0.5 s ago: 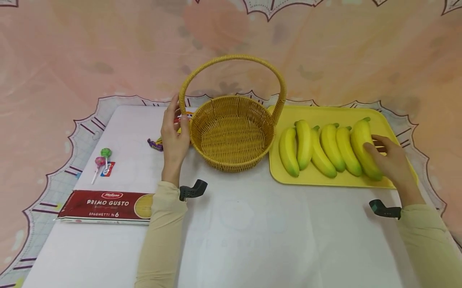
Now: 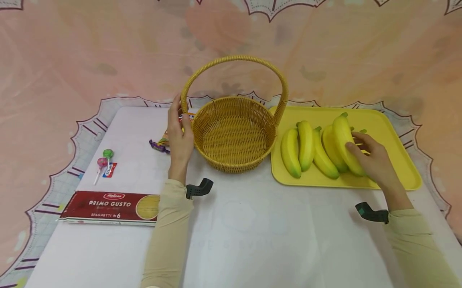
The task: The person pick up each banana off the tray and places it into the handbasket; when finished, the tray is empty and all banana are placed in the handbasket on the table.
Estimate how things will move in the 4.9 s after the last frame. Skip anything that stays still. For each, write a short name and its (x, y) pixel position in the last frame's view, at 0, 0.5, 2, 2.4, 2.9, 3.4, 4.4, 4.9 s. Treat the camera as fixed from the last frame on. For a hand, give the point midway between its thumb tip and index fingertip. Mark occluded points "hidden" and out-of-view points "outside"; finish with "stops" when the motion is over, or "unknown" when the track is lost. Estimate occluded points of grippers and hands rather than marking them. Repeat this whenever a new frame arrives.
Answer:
yellow banana: (345, 144) (305, 147) (212, 142) stops
yellow banana: (365, 152) (365, 152) (365, 152) (365, 152) (365, 152) (362, 147) (327, 144) (290, 146)
right hand: (345, 139) (304, 146) (212, 135) (233, 130) (319, 129) (359, 141) (323, 136) (287, 146)

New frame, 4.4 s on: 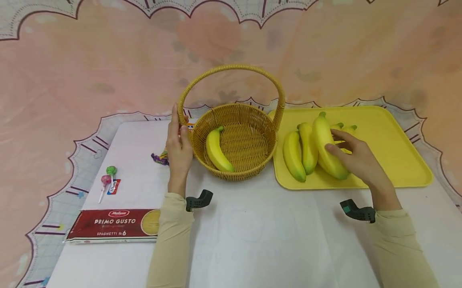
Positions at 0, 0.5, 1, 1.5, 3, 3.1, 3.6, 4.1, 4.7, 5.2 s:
yellow banana: (326, 147) (286, 152) (260, 146) (236, 143) (228, 150) stops
yellow banana: (349, 133) (349, 133) (349, 133) (349, 133) (349, 133) (349, 133) (349, 133) (351, 148) (335, 146) (294, 150)
right hand: (324, 138) (286, 151) (256, 140) (229, 130) (274, 132) (287, 132) (346, 138) (350, 144) (335, 144) (296, 150)

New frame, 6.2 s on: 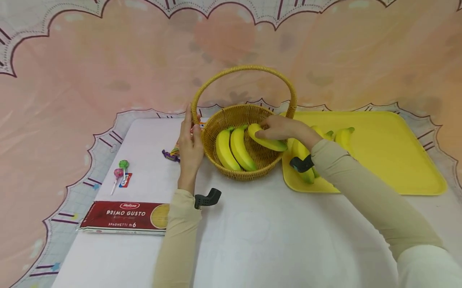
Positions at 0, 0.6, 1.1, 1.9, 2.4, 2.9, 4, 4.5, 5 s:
yellow banana: (264, 139) (255, 151) (253, 149) (252, 142) stops
yellow banana: (344, 141) (344, 141) (344, 141) (344, 141) (344, 141) (347, 147) (321, 151) (294, 152) (253, 145)
right hand: (252, 131) (243, 133) (243, 130) (281, 130) (334, 136) (342, 147) (321, 150) (291, 154) (251, 145)

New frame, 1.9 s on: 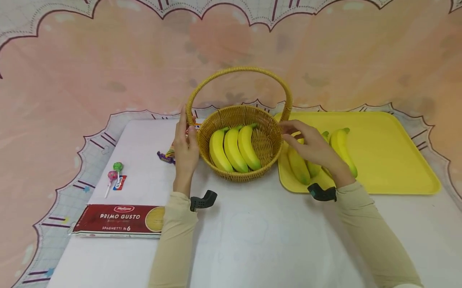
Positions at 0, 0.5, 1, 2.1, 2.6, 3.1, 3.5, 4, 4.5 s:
yellow banana: (342, 150) (342, 150) (341, 149) (315, 154) (288, 155) (248, 147) (223, 146) (209, 144) (211, 146)
right hand: (276, 131) (329, 137) (337, 148) (316, 152) (286, 155) (246, 147) (219, 143) (205, 145) (225, 138)

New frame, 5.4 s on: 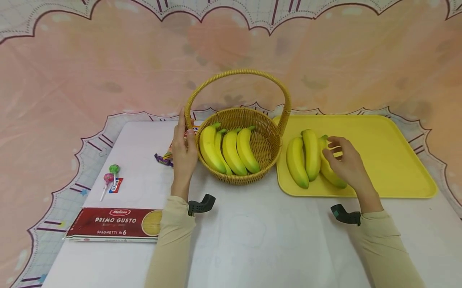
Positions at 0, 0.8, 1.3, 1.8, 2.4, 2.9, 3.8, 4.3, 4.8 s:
yellow banana: (329, 167) (340, 156) (327, 155) (303, 156) (271, 159) (235, 145) (225, 149) stops
yellow banana: (312, 154) (312, 154) (312, 154) (312, 154) (312, 154) (312, 154) (312, 154) (312, 154) (323, 155)
right hand: (320, 145) (339, 150) (327, 149) (304, 153) (270, 157) (231, 140) (236, 139) (303, 137) (321, 149)

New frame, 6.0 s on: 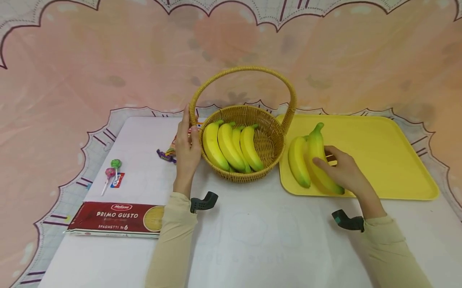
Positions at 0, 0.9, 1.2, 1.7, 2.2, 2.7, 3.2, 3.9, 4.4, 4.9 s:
yellow banana: (318, 161) (268, 144) (254, 138) (243, 141) (244, 145) stops
yellow banana: (298, 161) (298, 161) (298, 161) (298, 161) (298, 161) (298, 161) (298, 161) (305, 167) (310, 171) (295, 170)
right hand: (312, 153) (260, 138) (247, 131) (238, 134) (241, 135) (259, 137) (297, 146) (298, 159) (298, 166) (281, 162)

